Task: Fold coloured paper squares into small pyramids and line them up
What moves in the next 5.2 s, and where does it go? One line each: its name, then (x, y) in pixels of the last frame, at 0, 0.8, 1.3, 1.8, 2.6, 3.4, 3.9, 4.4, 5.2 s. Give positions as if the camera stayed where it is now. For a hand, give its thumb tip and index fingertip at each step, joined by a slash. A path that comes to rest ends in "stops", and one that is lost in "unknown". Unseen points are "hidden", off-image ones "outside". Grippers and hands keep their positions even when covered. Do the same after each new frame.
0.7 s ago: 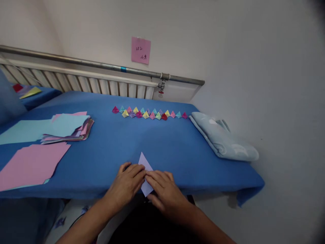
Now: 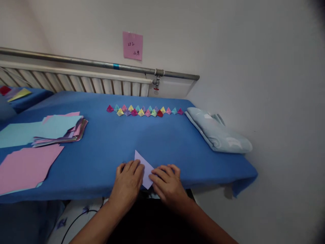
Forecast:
lavender folded paper: (145, 171) (145, 167) (145, 164) (145, 166) (144, 164) (144, 167) (143, 166) (142, 164) (141, 167)
left hand: (139, 172)/(144, 166) (140, 176)/(145, 175) (141, 172)/(144, 172) (141, 174)/(142, 173) (141, 169)/(138, 172) (139, 171)/(135, 174) unknown
right hand: (153, 181)/(149, 177) (163, 173)/(159, 173) (161, 171)/(158, 172) (160, 171)/(158, 173) (159, 169)/(160, 173) (159, 174)/(159, 173) unknown

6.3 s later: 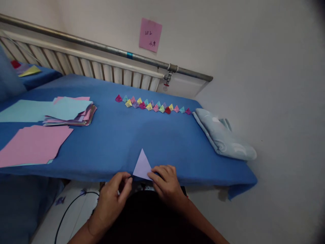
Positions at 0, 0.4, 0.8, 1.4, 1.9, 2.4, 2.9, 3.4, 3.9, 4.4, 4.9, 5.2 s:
lavender folded paper: (143, 168) (142, 171) (132, 174) (135, 180) (143, 182) (150, 174) (156, 155) (148, 153) (146, 155) (147, 158) (148, 159) (146, 162)
left hand: (131, 179)/(132, 176) (136, 176)/(134, 181) (126, 177)/(126, 182) (129, 180)/(129, 185) (130, 181)/(129, 189) (139, 169)/(136, 177) (151, 162)/(147, 157) (147, 157)/(145, 149) (140, 156)/(140, 149) (142, 155)/(139, 151) (137, 153)/(140, 147) (143, 152)/(144, 158)
right hand: (155, 177)/(148, 175) (155, 180)/(147, 179) (169, 170)/(163, 167) (136, 175)/(137, 154) (146, 177)/(143, 156) (142, 170)/(146, 163) (155, 152)/(157, 152) (152, 152)/(149, 151) (151, 153)/(146, 150) (155, 155)/(147, 149) (158, 155)/(149, 150) (156, 158)/(146, 152)

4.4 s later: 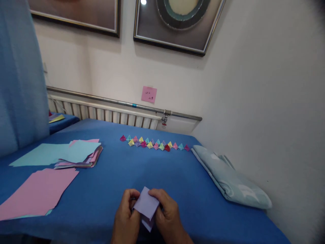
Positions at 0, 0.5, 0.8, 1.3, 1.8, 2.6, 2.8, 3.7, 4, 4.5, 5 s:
lavender folded paper: (146, 206) (148, 207) (146, 211) (142, 217) (140, 208) (144, 227) (144, 226) (142, 213) (142, 215) (144, 214) (148, 239)
left hand: (142, 201)/(139, 196) (137, 199)/(140, 191) (143, 198)/(144, 206) (142, 203)/(139, 206) (141, 199)/(141, 200) (140, 205)/(139, 215) (142, 208)/(139, 221) (142, 208)/(143, 211) (139, 206)/(133, 222) (139, 210)/(132, 233) (147, 226)/(135, 242)
right hand: (155, 201)/(147, 194) (158, 202)/(149, 196) (155, 206)/(145, 199) (150, 210)/(140, 199) (151, 201)/(151, 196) (150, 213)/(153, 221) (149, 213)/(152, 220) (146, 223)/(149, 234) (149, 225)/(151, 236) (149, 223)/(151, 232) (151, 221)/(153, 223)

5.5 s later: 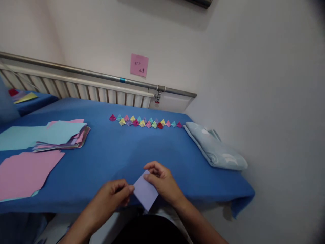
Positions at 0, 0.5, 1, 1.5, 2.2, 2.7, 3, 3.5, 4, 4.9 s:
lavender folded paper: (146, 190) (142, 180) stops
left hand: (133, 184)/(127, 199) (133, 177)/(142, 178) (133, 182)/(141, 182) (137, 185)/(142, 181) (134, 176)/(135, 177) (134, 173)/(134, 176) (134, 173)/(134, 174) (133, 172)/(134, 173) (134, 172)/(132, 174) (128, 172)/(127, 172)
right hand: (144, 174)/(144, 169) (143, 170)/(140, 164) (150, 193)/(144, 185) (150, 185)/(145, 181) (153, 178)/(152, 180) (151, 176)/(153, 179) (154, 176)/(153, 180) stops

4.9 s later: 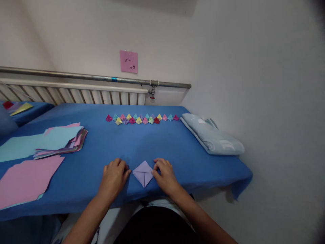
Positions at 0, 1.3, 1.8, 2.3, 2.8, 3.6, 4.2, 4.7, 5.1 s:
left hand: (127, 168)/(127, 169) (132, 183)/(145, 173) (130, 181)/(141, 173) (134, 177)/(140, 173) (131, 176)/(138, 175) (135, 167)/(136, 171) (134, 167)/(136, 170) (134, 169)/(133, 171) (137, 173)/(143, 172)
right hand: (154, 171)/(154, 172) (157, 171)/(157, 171) (148, 173)/(143, 172) (148, 180)/(143, 176) (146, 173)/(141, 174) (146, 169)/(144, 172) (145, 171)/(142, 171) stops

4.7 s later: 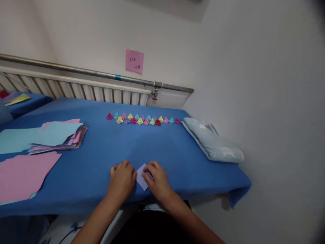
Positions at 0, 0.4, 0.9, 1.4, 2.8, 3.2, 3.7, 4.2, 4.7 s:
lavender folded paper: (143, 177) (144, 177) (144, 176) (143, 176) (144, 166) (144, 165) (144, 168) (142, 182) (143, 177)
left hand: (134, 171)/(132, 173) (138, 175)/(143, 175) (137, 184)/(144, 174) (136, 185)/(144, 174) (140, 168)/(140, 168) (144, 170)/(144, 167) (137, 165)/(140, 166) (134, 187)/(141, 182) (135, 180)/(138, 180)
right hand: (145, 173)/(143, 173) (146, 173)/(143, 172) (147, 170)/(141, 167) (147, 170)/(140, 165) (153, 175)/(152, 164) (146, 169)/(144, 160) (150, 168)/(143, 167) (150, 188)/(143, 181) (153, 181)/(150, 182)

